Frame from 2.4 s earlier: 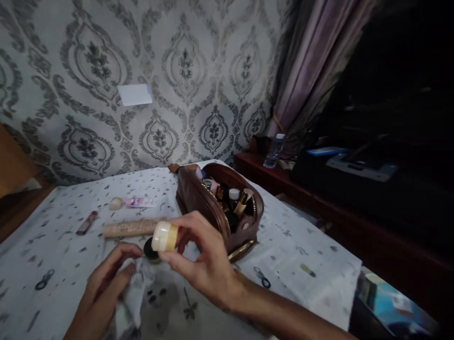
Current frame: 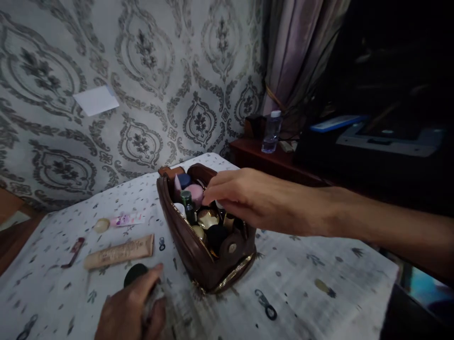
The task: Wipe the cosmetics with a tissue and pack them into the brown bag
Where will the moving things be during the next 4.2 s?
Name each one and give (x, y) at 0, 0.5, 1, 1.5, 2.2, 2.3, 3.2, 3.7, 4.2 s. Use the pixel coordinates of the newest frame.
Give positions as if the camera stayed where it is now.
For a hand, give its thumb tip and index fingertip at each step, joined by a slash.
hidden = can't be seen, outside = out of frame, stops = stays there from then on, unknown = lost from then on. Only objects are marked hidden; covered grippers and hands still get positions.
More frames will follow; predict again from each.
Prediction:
white tissue: (152, 302) (60, 296) (60, 301) (73, 296) (34, 288) (39, 270) (68, 285) (85, 295) (68, 312)
small cream jar with gold lid: (102, 225) (102, 225) (102, 225) (102, 225) (102, 225) (102, 225) (89, 236) (100, 287) (82, 316)
left hand: (154, 294)/(158, 267) (54, 273)/(59, 269) (48, 290)/(56, 284) (62, 283)/(64, 281) (28, 282)/(37, 275) (31, 267)/(39, 261) (93, 237)/(91, 233) (99, 296)/(105, 271) (72, 313)/(87, 284)
right hand: (215, 198)/(214, 210) outside (181, 190)/(176, 190) (200, 190)/(197, 191) (143, 239)/(148, 235) (104, 311)/(114, 307) (136, 300)/(127, 263) (133, 299)/(132, 256) (134, 298)/(131, 275)

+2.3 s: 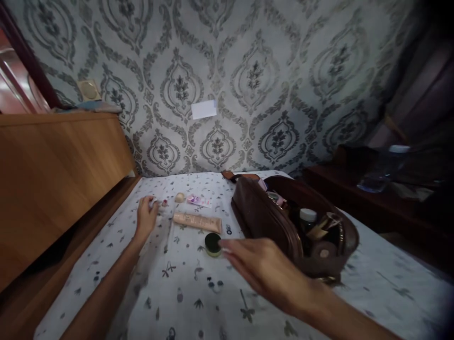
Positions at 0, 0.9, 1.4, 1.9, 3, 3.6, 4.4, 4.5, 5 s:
white tissue: (155, 207) (171, 224) (180, 235) (185, 237) (202, 250) (206, 255) (197, 243) (196, 245) (200, 236)
small cream jar with gold lid: (180, 197) (175, 201) (186, 236) (187, 245) (178, 237) stops
left hand: (154, 203)/(155, 202) (179, 202)/(176, 199) (190, 241)/(190, 227) (188, 238)/(193, 227) (204, 247)/(204, 243) (204, 249)/(212, 250) (204, 238)/(204, 233) (199, 233)/(205, 233) (200, 236)/(206, 228)
right hand: (234, 241)/(230, 245) (211, 257)/(207, 230) (210, 256)/(211, 227) (210, 256)/(208, 239) (207, 249)/(213, 237) (211, 257)/(206, 243) (203, 259)/(206, 223) (203, 257)/(205, 225) (208, 244)/(208, 229)

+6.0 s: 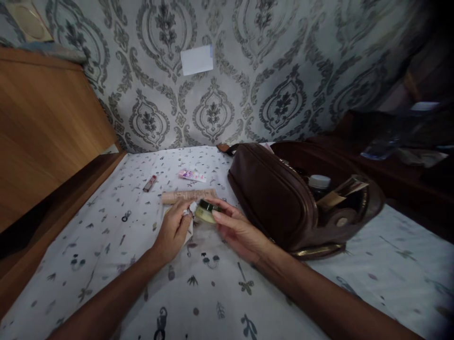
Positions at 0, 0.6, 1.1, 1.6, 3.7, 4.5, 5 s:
white tissue: (190, 216) (185, 227) (190, 229) (192, 219) hidden hidden hidden
green jar with dark lid: (206, 212) (204, 212) (210, 201) (207, 212) (306, 179) (305, 185) (305, 185)
left hand: (190, 211)/(201, 202) (189, 208)/(197, 205) (197, 214)/(198, 213) (192, 217)/(197, 212) unknown
right hand: (211, 213)/(206, 201) (209, 213)/(207, 204) (207, 213)/(219, 201) (202, 224)/(209, 208) (313, 190)/(310, 177) (361, 162)/(346, 164) outside

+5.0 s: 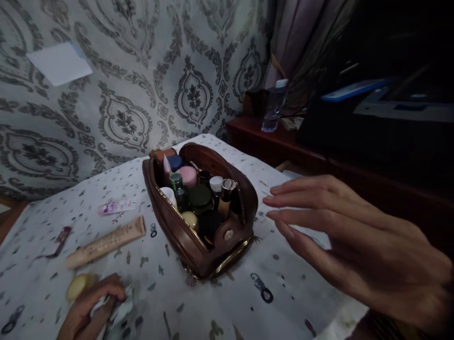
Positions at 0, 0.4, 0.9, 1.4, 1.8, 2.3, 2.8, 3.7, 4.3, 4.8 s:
white tissue: hidden (91, 338) (72, 294) (60, 325) (68, 321) (78, 318) (76, 316) (78, 314) (71, 317) (61, 330)
small cream jar with gold lid: (81, 286) (81, 286) (92, 288) (104, 291) (115, 277) (112, 290) (118, 281) (118, 282) (124, 280) (112, 300)
right hand: (277, 222)/(266, 227) (251, 313)/(230, 308) (97, 328)/outside (65, 332)/(83, 297) (75, 320)/(96, 283) (66, 333)/(86, 299) (77, 317)/(93, 286) (81, 314)/(93, 287) (88, 298)/(104, 302) (68, 338)/(85, 310)

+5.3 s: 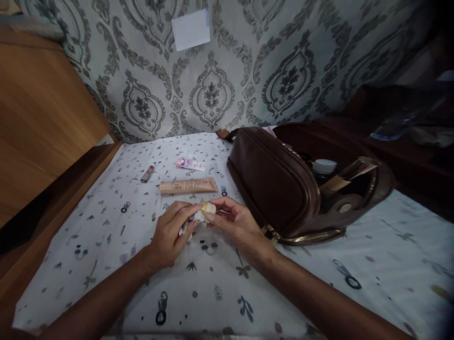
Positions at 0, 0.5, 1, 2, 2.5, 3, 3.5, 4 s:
white tissue: (196, 218) (190, 224) (188, 231) (193, 223) (189, 231) (190, 223) (190, 218) (184, 232)
small cream jar with gold lid: (208, 210) (207, 209) (204, 214) (204, 223) (204, 210) (204, 217) (202, 218) (196, 226)
left hand: (196, 220)/(205, 207) (195, 218)/(194, 209) (197, 212)/(202, 207) (196, 221)/(200, 219) (193, 206)/(202, 206) (195, 215)/(202, 209) (190, 213)/(196, 211) (188, 205)/(190, 221)
right hand: (206, 215)/(208, 207) (213, 206)/(206, 202) (206, 218)/(200, 200) (199, 232)/(199, 216) (206, 216)/(209, 208) (201, 225)/(198, 205) (203, 223)/(203, 213) (196, 237)/(196, 220)

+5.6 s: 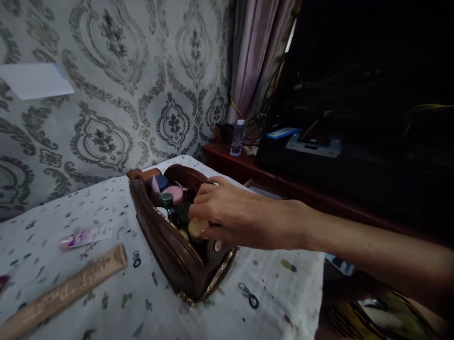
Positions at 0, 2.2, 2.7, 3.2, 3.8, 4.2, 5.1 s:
white tissue: hidden hidden outside hidden hidden hidden (101, 322)
small pink and white tube: (85, 238) (85, 238) (85, 238) (94, 235) (84, 231) (124, 270) (128, 307)

